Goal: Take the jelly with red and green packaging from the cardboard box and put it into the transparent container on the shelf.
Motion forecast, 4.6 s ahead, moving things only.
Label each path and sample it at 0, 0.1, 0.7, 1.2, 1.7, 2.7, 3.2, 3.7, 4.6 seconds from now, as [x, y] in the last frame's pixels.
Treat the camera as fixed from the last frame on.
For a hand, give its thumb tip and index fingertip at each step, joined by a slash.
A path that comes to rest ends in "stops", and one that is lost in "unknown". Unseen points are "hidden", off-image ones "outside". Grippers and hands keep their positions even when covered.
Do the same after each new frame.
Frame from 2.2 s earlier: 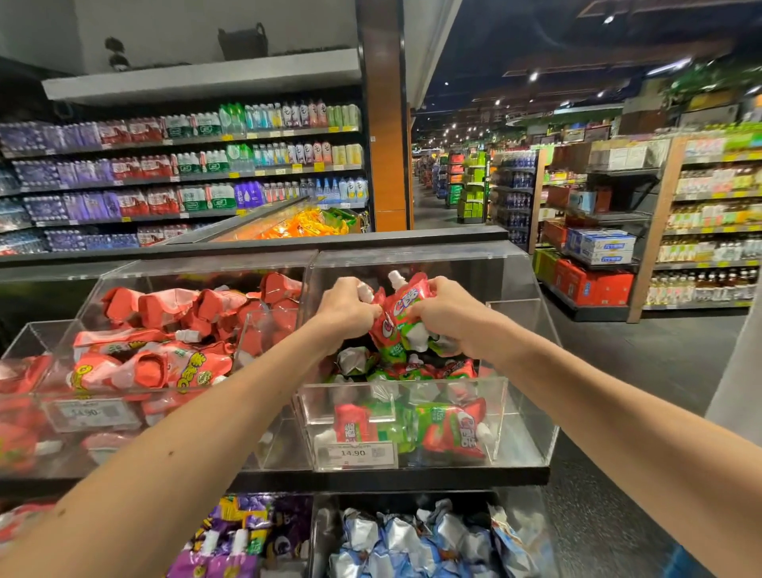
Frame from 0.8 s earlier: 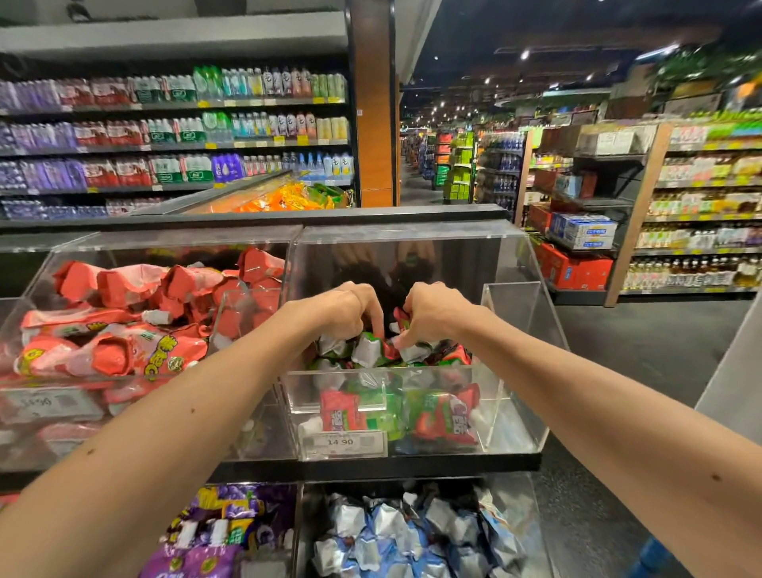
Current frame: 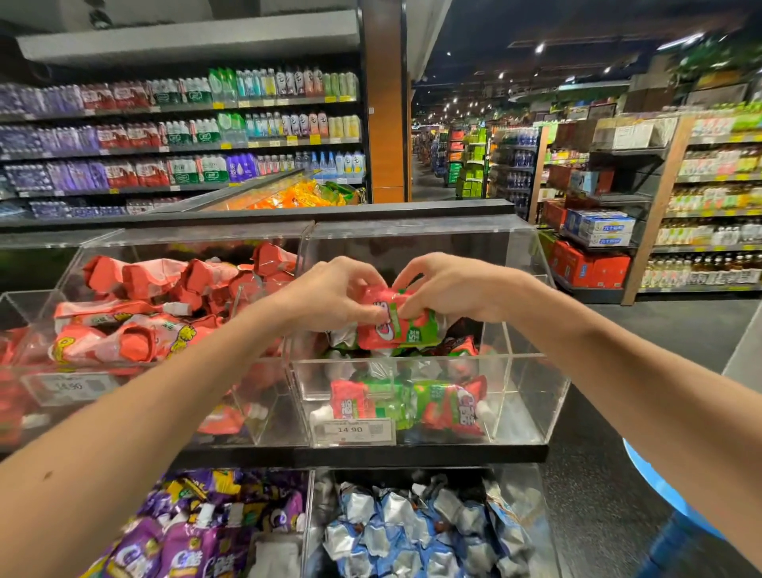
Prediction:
red and green jelly pouch: [399, 322] [386, 337] [378, 388] hidden hidden hidden hidden hidden hidden
left hand: [391, 315]/[389, 297] [380, 335]/[374, 324] [354, 381]/[347, 365] [502, 404]/[495, 407] outside outside outside outside outside
right hand: [399, 317]/[389, 296] [385, 335]/[376, 315] [360, 358]/[399, 363] [558, 466]/[550, 474] outside outside outside outside outside

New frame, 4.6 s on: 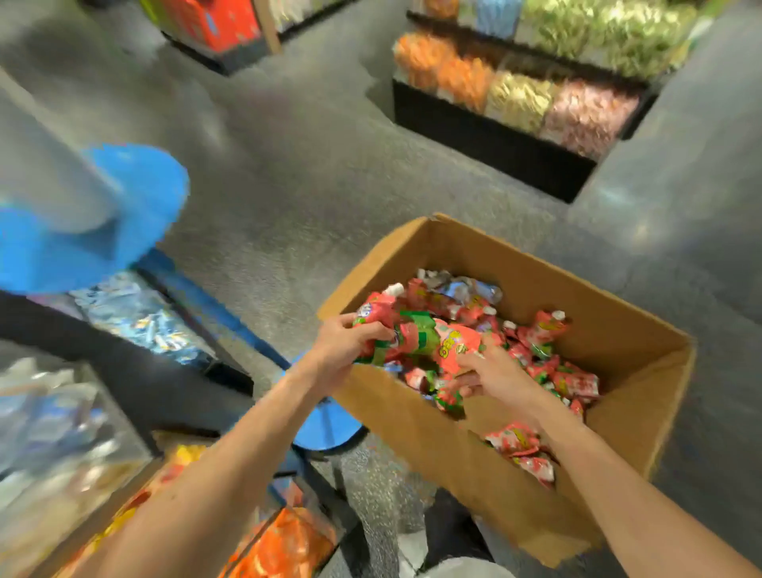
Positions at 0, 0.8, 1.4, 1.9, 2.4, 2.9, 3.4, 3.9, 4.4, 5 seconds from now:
red and green jelly pouch: [376, 319] outside hidden hidden outside outside stops
red and green jelly pouch: [417, 336] outside outside hidden hidden hidden hidden outside outside hidden
red jelly pouch with cartoon face: [458, 347] outside outside hidden hidden hidden hidden hidden outside hidden
right hand: [455, 359]/[457, 350] outside unknown

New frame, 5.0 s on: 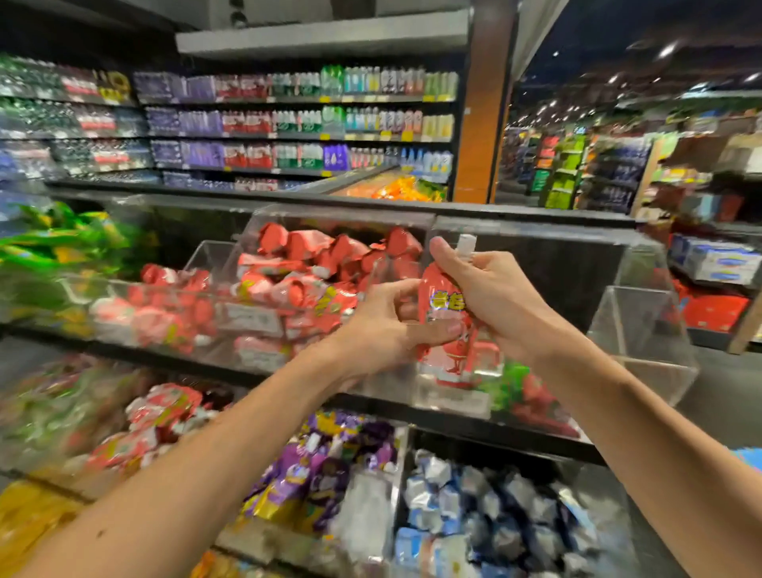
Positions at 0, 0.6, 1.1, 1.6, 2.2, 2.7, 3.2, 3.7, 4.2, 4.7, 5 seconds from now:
red jelly pouch with cartoon face: [445, 322] [155, 407] [58, 311] [116, 247] [146, 264] hidden hidden hidden hidden hidden hidden
left hand: [454, 333]/[453, 304] [158, 400]/[163, 392] [59, 346]/[53, 314] [112, 242]/[126, 241] [135, 253]/[139, 254] [50, 255]/[42, 260] outside unknown
right hand: [428, 242]/[424, 287] [164, 423]/[173, 419] [51, 316]/[93, 312] [109, 242]/[123, 256] [143, 258]/[155, 276] [17, 268]/[29, 276] outside unknown

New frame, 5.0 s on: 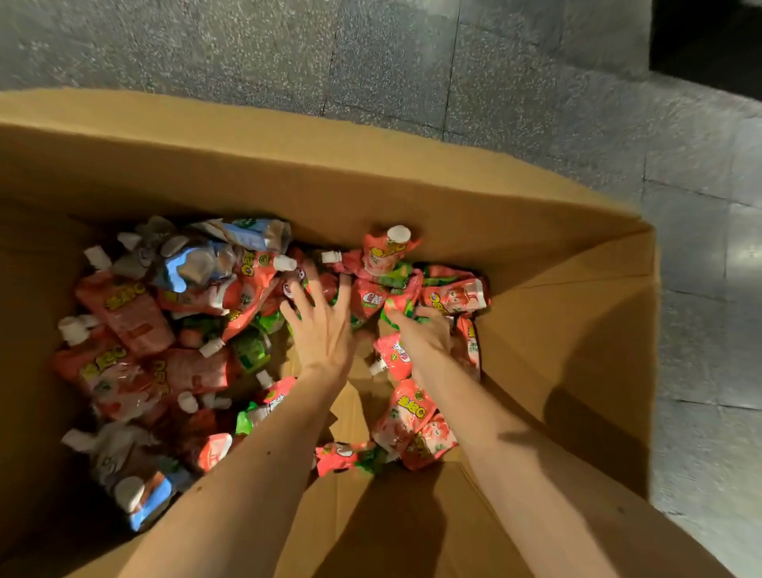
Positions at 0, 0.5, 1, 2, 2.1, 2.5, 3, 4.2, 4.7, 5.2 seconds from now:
red and green jelly pouch: [314, 285] [307, 297] [294, 376] hidden hidden hidden hidden hidden hidden hidden
red and green jelly pouch: [394, 355] [402, 365] [386, 460] hidden hidden hidden hidden hidden hidden hidden
red and green jelly pouch: [402, 301] [412, 306] [404, 370] hidden hidden hidden hidden hidden hidden hidden
left hand: [362, 337]/[337, 282] [332, 347]/[335, 312] [306, 441]/[302, 422] unknown
right hand: [389, 307]/[412, 309] [404, 324]/[425, 319] [383, 399]/[411, 368] unknown

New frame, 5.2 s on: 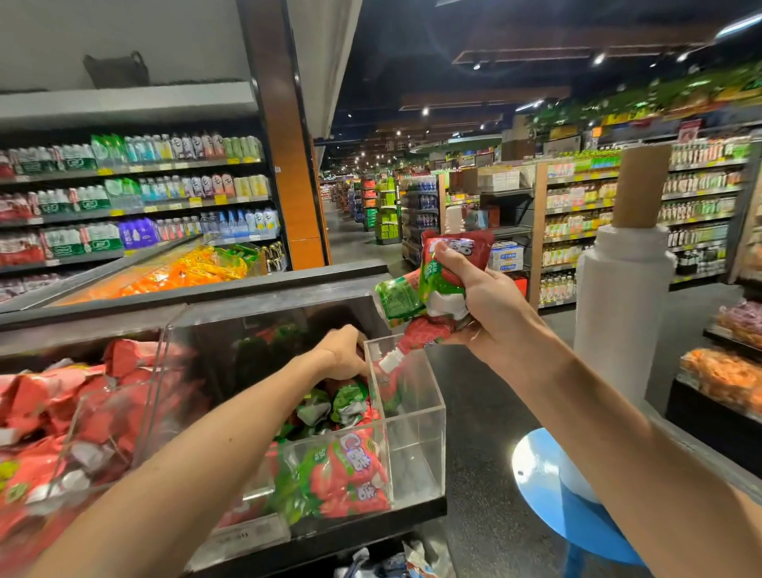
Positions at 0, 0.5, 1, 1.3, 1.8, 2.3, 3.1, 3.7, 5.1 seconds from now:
red and green jelly pouch: [423, 334] [378, 315] [329, 326] [329, 330] [363, 363] [389, 379] hidden hidden hidden
red and green jelly pouch: [400, 298] [363, 275] [335, 272] [351, 270] [351, 274] [367, 293] [234, 375] [259, 384] hidden
red and green jelly pouch: [452, 272] [419, 260] [385, 241] [400, 235] [398, 240] [412, 258] [314, 328] [277, 382] hidden
left hand: [385, 369]/[364, 358] [333, 300]/[354, 327] [294, 315]/[294, 321] [289, 313]/[291, 322] [355, 339]/[351, 350] [372, 357]/[379, 362] [226, 378]/[232, 360] [261, 371]/[239, 373] outside
right hand: [433, 248]/[428, 263] [397, 233]/[381, 256] [361, 224]/[358, 242] [379, 216]/[379, 232] [377, 220]/[376, 235] [392, 240]/[393, 254] [292, 318]/[292, 326] [273, 378]/[284, 355] outside

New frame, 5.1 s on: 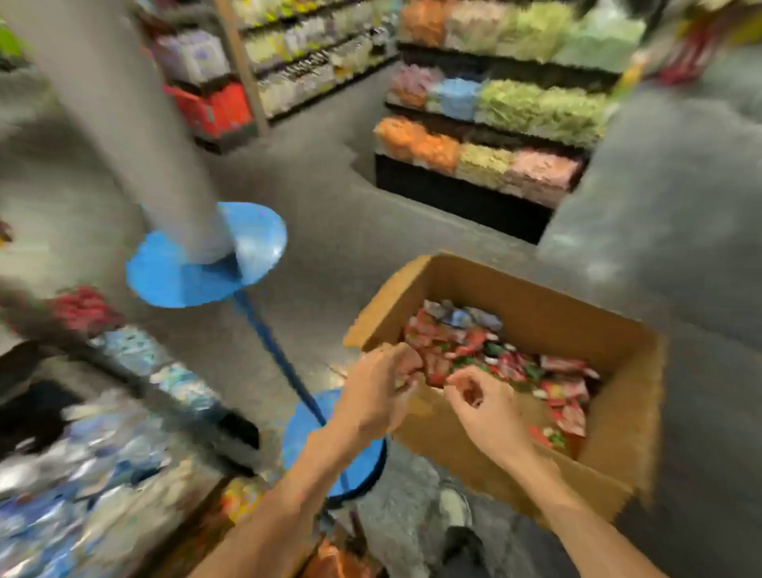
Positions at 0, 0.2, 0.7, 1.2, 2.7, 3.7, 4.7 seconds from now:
red and green jelly pouch: hidden hidden [466, 398] [461, 409] [395, 298] hidden hidden
bunch of red jelly pouches: hidden hidden [529, 450] [520, 459] [471, 300] outside outside
left hand: [415, 378]/[416, 372] [487, 381]/[487, 374] [492, 437]/[490, 421] [476, 435]/[475, 435] [399, 307]/[401, 317] unknown
right hand: [446, 387]/[448, 390] [518, 390]/[520, 391] [556, 466]/[533, 430] [543, 478]/[528, 451] [469, 301]/[449, 300] outside outside

